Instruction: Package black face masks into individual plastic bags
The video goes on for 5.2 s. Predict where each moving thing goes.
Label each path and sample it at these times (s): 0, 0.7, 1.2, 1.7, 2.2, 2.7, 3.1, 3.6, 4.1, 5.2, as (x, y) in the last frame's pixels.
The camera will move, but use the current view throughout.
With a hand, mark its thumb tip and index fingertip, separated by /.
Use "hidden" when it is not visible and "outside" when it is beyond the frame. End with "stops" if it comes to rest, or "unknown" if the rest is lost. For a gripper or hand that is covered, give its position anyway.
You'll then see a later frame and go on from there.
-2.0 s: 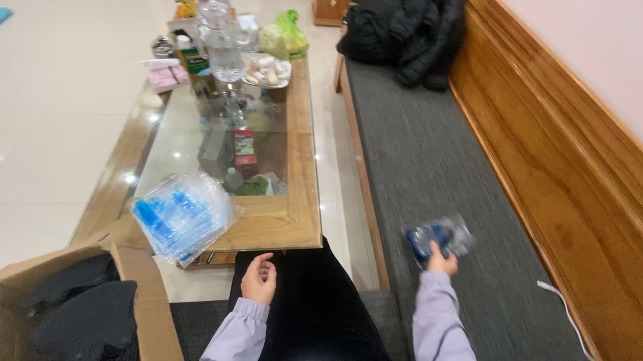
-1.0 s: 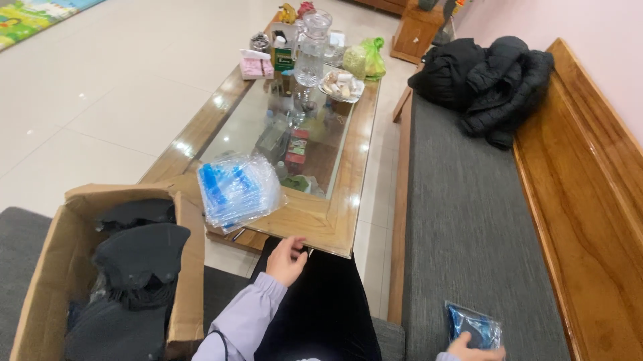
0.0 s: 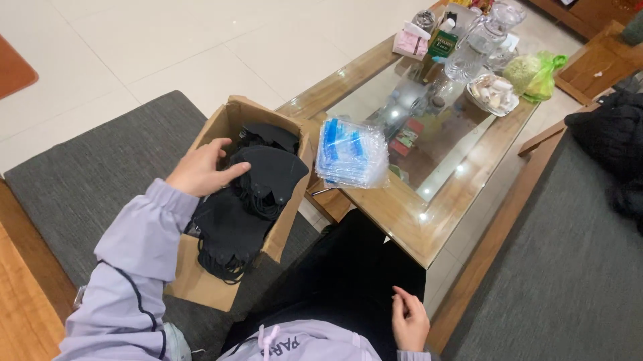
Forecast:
stack of black face masks: (269, 178) (269, 175) (270, 173) (270, 163) (238, 122) (433, 215) (426, 214) (418, 210) (424, 207) (392, 215)
left hand: (248, 166)/(229, 141) (260, 173)/(231, 149) (257, 170)/(235, 143) (263, 158)/(235, 131) (218, 119)/(206, 121) (422, 206)/(438, 196) (419, 219)/(453, 203) (414, 223)/(432, 205) (419, 235)/(398, 227) (396, 231)/(389, 217)
right hand: (398, 297)/(394, 288) (401, 297)/(397, 289) (402, 297)/(397, 289) (402, 296)/(398, 288) (403, 294)/(399, 287) (423, 222)/(448, 209) (418, 229)/(432, 221) (414, 226)/(424, 215) (427, 218)/(436, 214) (410, 233)/(413, 230)

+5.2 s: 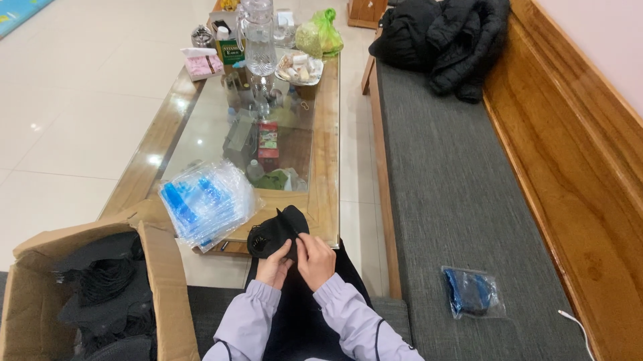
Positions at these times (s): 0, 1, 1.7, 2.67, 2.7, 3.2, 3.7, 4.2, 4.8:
black face mask: (292, 224) (316, 218) (316, 213) (320, 218) (320, 218) (320, 218) hidden hidden hidden
black face mask: hidden hidden hidden (290, 232) (290, 232) (290, 234) (315, 218) (316, 217) (323, 218)
left hand: (293, 240)/(282, 231) (280, 247)/(276, 239) (283, 248)/(276, 234) (285, 253)/(276, 238) (285, 252)/(276, 238) (285, 248)/(277, 239) (276, 251)/(271, 243) (278, 252)/(277, 242) (283, 253)/(275, 237)
right hand: (298, 239)/(298, 234) (321, 235)/(320, 220) (316, 232)/(318, 215) (293, 252)/(291, 245) (294, 251)/(291, 244) (305, 233)/(306, 229) (327, 224)/(332, 222) (327, 224)/(333, 215) (299, 242)/(302, 222)

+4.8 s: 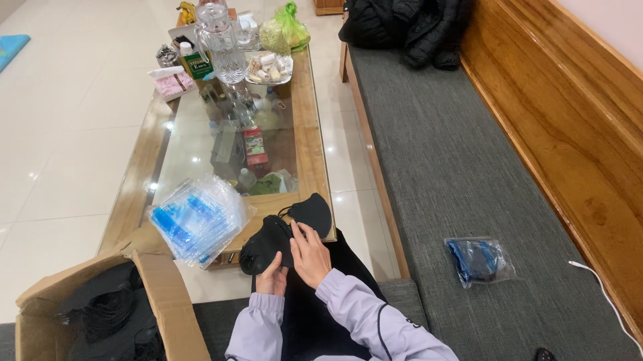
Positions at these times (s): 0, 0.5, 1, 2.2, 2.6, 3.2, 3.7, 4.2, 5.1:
black face mask: hidden (277, 234) (281, 230) (306, 213) stops
left hand: (281, 253)/(271, 239) (279, 254)/(270, 241) (278, 250)/(271, 242) (281, 252)/(269, 240) (285, 252)/(276, 239) (289, 250)/(281, 241) (290, 251)/(281, 239) (289, 249)/(277, 241) (297, 248)/(283, 242)
right hand: (292, 240)/(292, 220) (281, 253)/(278, 247) (298, 228)/(300, 223) (318, 219)/(324, 207) (284, 244)/(293, 219) (289, 248)/(291, 223) (292, 246)/(292, 224) (287, 251)/(283, 244) (296, 251)/(296, 226)

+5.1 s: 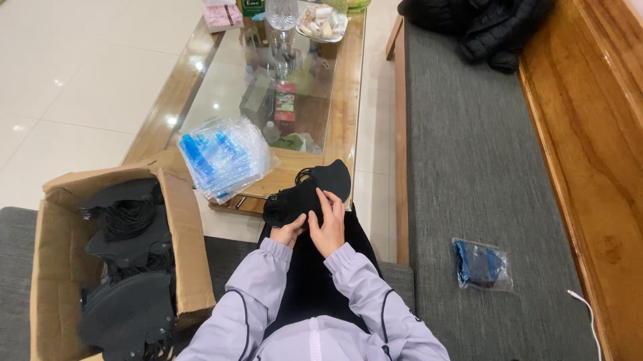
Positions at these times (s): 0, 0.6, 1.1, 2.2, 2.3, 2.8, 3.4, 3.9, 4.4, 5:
stack of black face masks: (290, 205) (288, 202) (279, 205) (286, 214) (285, 212) (286, 214) (288, 216) (288, 217) (287, 216) (281, 218)
black face mask: (305, 190) (307, 192) (328, 174) (329, 185) stops
left hand: (309, 210)/(296, 202) (307, 207)/(292, 198) (288, 209)/(291, 204) (300, 221)/(286, 209) (300, 225)/(288, 213) (300, 219)/(288, 210) (306, 227)/(292, 212) (305, 225)/(290, 213) (306, 228)/(290, 216) (298, 227)/(291, 215)
right hand: (311, 212)/(318, 188) (309, 211)/(310, 208) (333, 188)/(333, 187) (336, 197)/(341, 187) (336, 198)/(341, 186) (325, 214)/(322, 203) (308, 228)/(318, 204) (319, 220)/(320, 204) (311, 224)/(311, 203) (300, 235)/(299, 226)

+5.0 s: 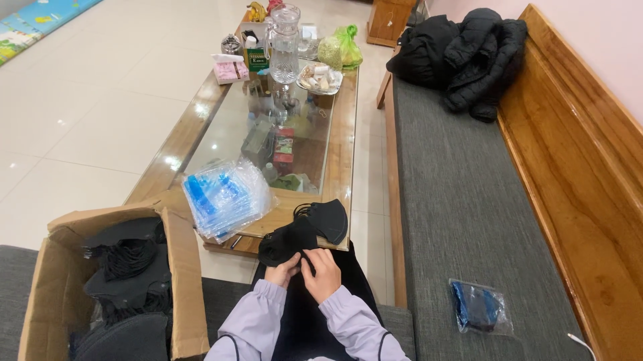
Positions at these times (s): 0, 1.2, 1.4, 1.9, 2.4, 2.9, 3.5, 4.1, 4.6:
black face mask: (299, 236) (327, 218) (327, 217) (327, 215) (329, 217) (329, 217) (329, 217) (329, 217) hidden
black face mask: hidden hidden hidden hidden hidden hidden hidden (303, 231) (329, 220)
left hand: (300, 254)/(294, 243) (291, 249)/(285, 243) (296, 250)/(286, 240) (302, 254)/(290, 238) (303, 253)/(295, 238) (302, 253)/(295, 240) (301, 253)/(294, 241) (306, 255)/(291, 243) (291, 249)/(284, 254)
right hand: (304, 259)/(303, 251) (338, 228)/(344, 225) (336, 228)/(346, 220) (336, 228)/(341, 215) (308, 252)/(318, 231) (307, 252)/(319, 230) (310, 251)/(313, 231) (311, 245)/(310, 241) (335, 230)/(341, 225)

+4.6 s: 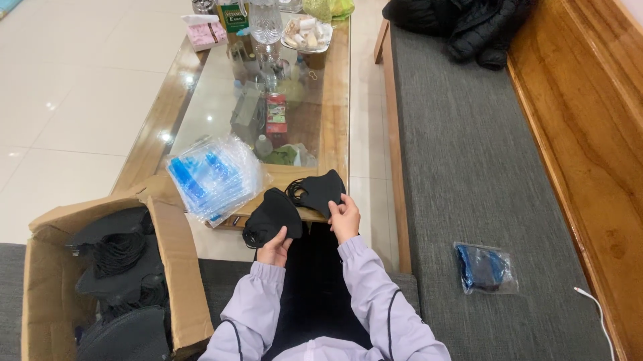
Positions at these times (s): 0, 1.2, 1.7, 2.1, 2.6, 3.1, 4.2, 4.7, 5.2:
stack of black face masks: (272, 219) (283, 220) (284, 222) (284, 225) (277, 223) (278, 224) (273, 222) (273, 219) (278, 218)
black face mask: hidden hidden hidden hidden (292, 211) (291, 211) (323, 193) stops
left hand: (286, 225)/(281, 230) (298, 231)/(288, 216) (301, 233)/(290, 218) (302, 235)/(294, 221) (295, 231)/(287, 219) (299, 230)/(283, 218) (285, 227)/(275, 221) (287, 227)/(273, 219) (291, 226)/(281, 220)
right hand: (331, 202)/(337, 196) (308, 218)/(309, 202) (301, 214)/(301, 192) (301, 212)/(300, 205) (300, 230)/(301, 221) (307, 225)/(304, 220) (335, 204)/(343, 193) (335, 203)/(344, 192) (331, 202)/(343, 188)

